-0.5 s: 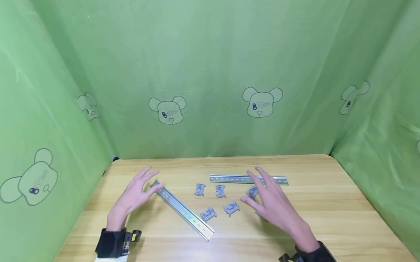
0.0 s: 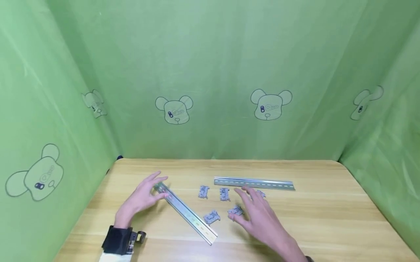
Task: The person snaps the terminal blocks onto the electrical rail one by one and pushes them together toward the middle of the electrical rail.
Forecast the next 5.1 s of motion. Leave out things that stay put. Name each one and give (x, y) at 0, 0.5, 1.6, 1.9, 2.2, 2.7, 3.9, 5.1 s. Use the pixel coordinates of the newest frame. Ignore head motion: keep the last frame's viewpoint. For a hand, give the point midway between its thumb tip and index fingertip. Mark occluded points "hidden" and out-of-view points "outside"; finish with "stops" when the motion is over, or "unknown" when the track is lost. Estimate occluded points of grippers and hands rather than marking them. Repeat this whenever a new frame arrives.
slotted metal DIN rail: (187, 213) (189, 216) (191, 219) (195, 222) (199, 229) (217, 237) (228, 238) (227, 236)
left hand: (178, 185) (182, 195) (182, 200) (181, 206) (180, 217) (193, 232) (203, 234) (201, 233)
right hand: (242, 200) (221, 222) (220, 234) (226, 237) (231, 241) (253, 241) (268, 240) (275, 217)

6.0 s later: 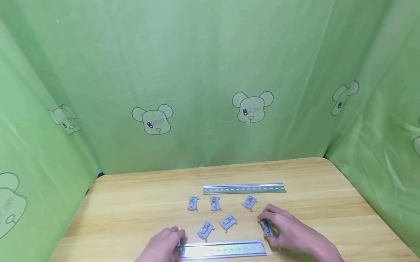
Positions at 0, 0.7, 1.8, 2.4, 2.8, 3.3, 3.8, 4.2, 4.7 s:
gray terminal block: (266, 229) (267, 242) (257, 244) (240, 245) (228, 246) (215, 247) (207, 248) stops
right hand: (271, 227) (277, 242) (266, 244) (247, 244) (235, 244) (223, 244) (214, 245) (212, 245) (215, 238)

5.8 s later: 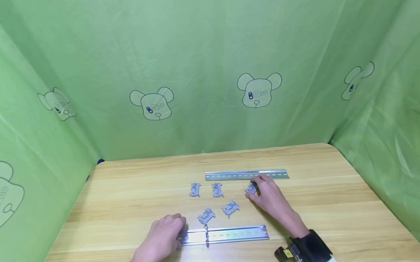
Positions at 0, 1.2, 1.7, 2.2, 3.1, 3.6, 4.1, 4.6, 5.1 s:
gray terminal block: (251, 189) (264, 207) (271, 225) (271, 230) (268, 230) (267, 229) (264, 229) (254, 230) (243, 232)
right hand: (259, 186) (272, 207) (281, 224) (284, 228) (280, 230) (280, 229) (275, 228) (265, 229) (254, 230)

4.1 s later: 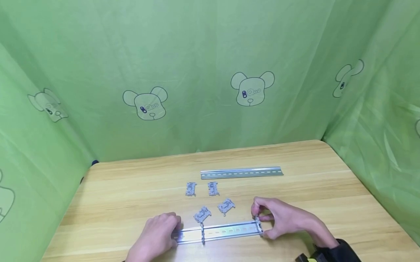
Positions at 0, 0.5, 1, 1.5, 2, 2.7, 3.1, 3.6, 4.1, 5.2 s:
gray terminal block: (259, 226) (250, 227) (239, 229) (224, 231) (216, 232) (210, 233) stops
gray terminal block: (226, 206) (226, 206) (226, 206) (226, 206) (226, 206) (226, 206) (226, 206) (226, 206) (226, 207) (235, 207)
right hand: (270, 225) (260, 226) (249, 228) (234, 229) (226, 230) (219, 230) (217, 231) (225, 212) (233, 203) (242, 206)

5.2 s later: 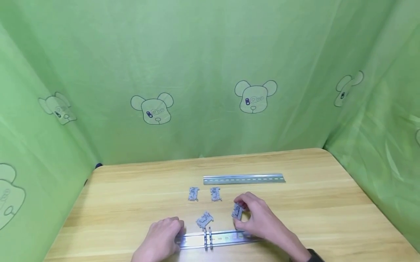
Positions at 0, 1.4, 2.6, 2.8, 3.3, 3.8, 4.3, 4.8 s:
gray terminal block: (238, 212) (267, 230) (253, 234) (248, 234) (239, 235) (232, 235) (224, 235) (216, 236)
right hand: (244, 211) (278, 229) (262, 234) (258, 234) (248, 234) (240, 235) (233, 235) (224, 233)

